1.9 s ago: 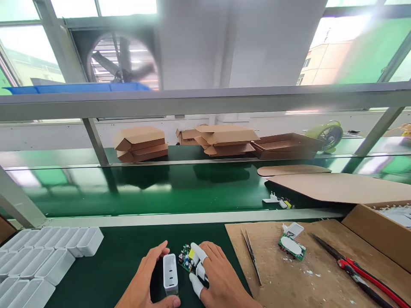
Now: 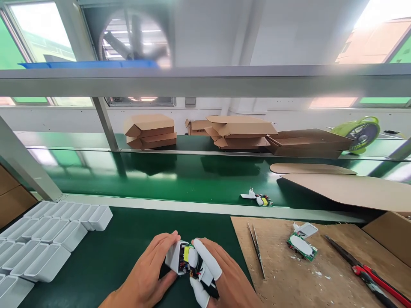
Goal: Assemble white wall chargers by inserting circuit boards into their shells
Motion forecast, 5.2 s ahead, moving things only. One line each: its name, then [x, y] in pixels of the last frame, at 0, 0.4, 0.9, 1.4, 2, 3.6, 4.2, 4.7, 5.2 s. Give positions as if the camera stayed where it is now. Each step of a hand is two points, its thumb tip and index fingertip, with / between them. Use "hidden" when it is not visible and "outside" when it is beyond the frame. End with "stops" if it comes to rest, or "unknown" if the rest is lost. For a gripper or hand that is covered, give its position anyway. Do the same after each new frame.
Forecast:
white charger shell: [175, 258] [178, 262] [184, 264] [182, 263] [186, 269] [177, 263] [187, 266] [190, 271] [191, 270]
left hand: [167, 264]/[178, 238] [173, 270]/[182, 240] [181, 265]/[184, 241] [183, 283]/[180, 235] [184, 285]/[175, 238] [201, 226]/[202, 225] [183, 291]/[176, 230] [183, 283]/[176, 240] [184, 284]/[178, 241]
right hand: [207, 274]/[196, 243] [200, 280]/[191, 245] [197, 273]/[191, 257] [197, 275]/[184, 265] [196, 281]/[182, 269] [177, 277]/[177, 263] [189, 268]/[183, 253] [194, 256]/[181, 255] [195, 256]/[180, 258]

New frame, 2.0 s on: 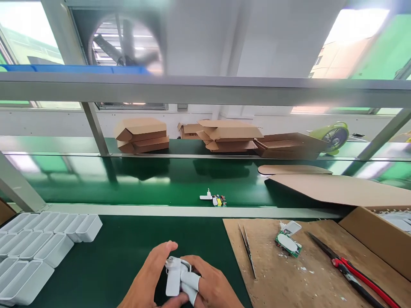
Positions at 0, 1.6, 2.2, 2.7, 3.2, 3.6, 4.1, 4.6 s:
white charger shell: [180, 273] [170, 266] [181, 269] [184, 274] [185, 274] [184, 263] [179, 267] [185, 267]
left hand: [178, 289]/[169, 242] [195, 228]/[195, 228] [178, 295]/[170, 233] [177, 287]/[169, 244] [178, 288]/[171, 245] [192, 304]/[166, 234] [186, 289]/[164, 235] [175, 280]/[167, 240]
right hand: [190, 284]/[176, 274] [171, 282]/[171, 268] [183, 271]/[177, 256] [188, 259]/[175, 259] [189, 259]/[174, 262] [197, 278]/[179, 263] [189, 265]/[180, 255] [188, 255]/[177, 258]

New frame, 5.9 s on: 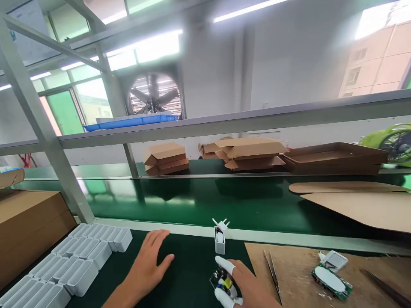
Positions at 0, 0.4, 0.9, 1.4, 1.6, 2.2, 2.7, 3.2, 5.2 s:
circuit board with plug: [222, 281] [214, 291] [216, 292] [203, 277] [201, 279] [198, 278] [198, 277] [196, 274] hidden
white charger shell: [123, 239] [123, 240] [184, 266] [188, 277] [187, 278] [187, 281] [187, 282] [186, 282] [193, 290]
left hand: [168, 252]/[170, 233] [120, 243]/[120, 246] [185, 282]/[183, 244] [186, 289]/[187, 250] [183, 287]/[188, 251] [183, 290]/[190, 256] [185, 293]/[190, 255] [180, 293]/[190, 258] [185, 291]/[178, 248]
right hand: [224, 294]/[215, 262] outside/[218, 286] outside/[216, 286] [215, 301]/[204, 263] outside/[201, 268] [220, 299]/[200, 257] [221, 300]/[198, 258] [221, 298]/[198, 250] unknown

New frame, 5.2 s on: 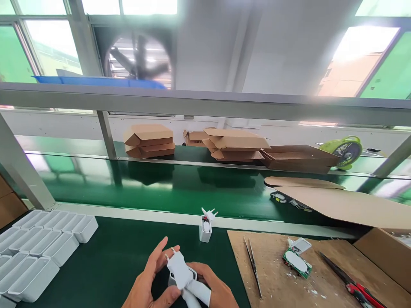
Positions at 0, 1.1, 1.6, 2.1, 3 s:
left hand: [173, 284]/[166, 237] [171, 273]/[172, 253] [171, 274]/[172, 254] [182, 302]/[173, 253] outside/[166, 239]

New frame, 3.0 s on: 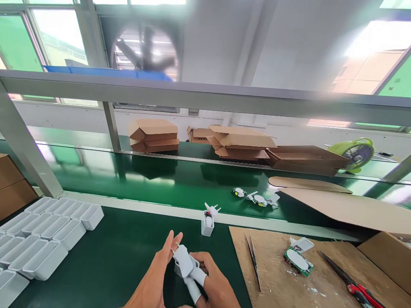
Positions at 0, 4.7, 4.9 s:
white charger shell: [185, 268] [212, 232] [212, 232]
circuit board with plug: [239, 192] hidden [180, 272]
left hand: outside/[169, 233] [123, 224]/[125, 213] [95, 215]/[99, 212]

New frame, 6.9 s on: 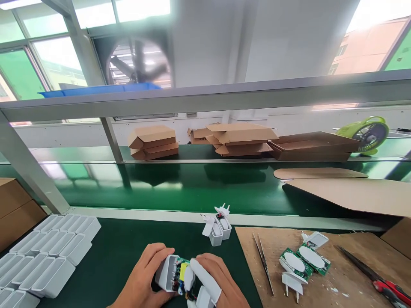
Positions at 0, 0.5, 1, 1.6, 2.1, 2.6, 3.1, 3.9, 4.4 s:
white charger shell: [167, 273] [168, 279] [168, 278] [168, 278] [168, 279] [182, 286] [184, 286] stops
left hand: [171, 284]/[174, 253] [168, 277]/[177, 255] [167, 277]/[177, 255] [166, 278]/[177, 255] [167, 279]/[178, 255] [182, 296]/[188, 260] outside/[171, 239] [170, 277]/[167, 283] [170, 276]/[165, 283]
right hand: [198, 291]/[191, 263] [194, 290]/[186, 265] [194, 292]/[187, 264] [201, 302]/[186, 261] [201, 302]/[185, 262] [197, 295]/[182, 271] [204, 301]/[186, 292] [196, 295]/[182, 277] [193, 300]/[178, 282]

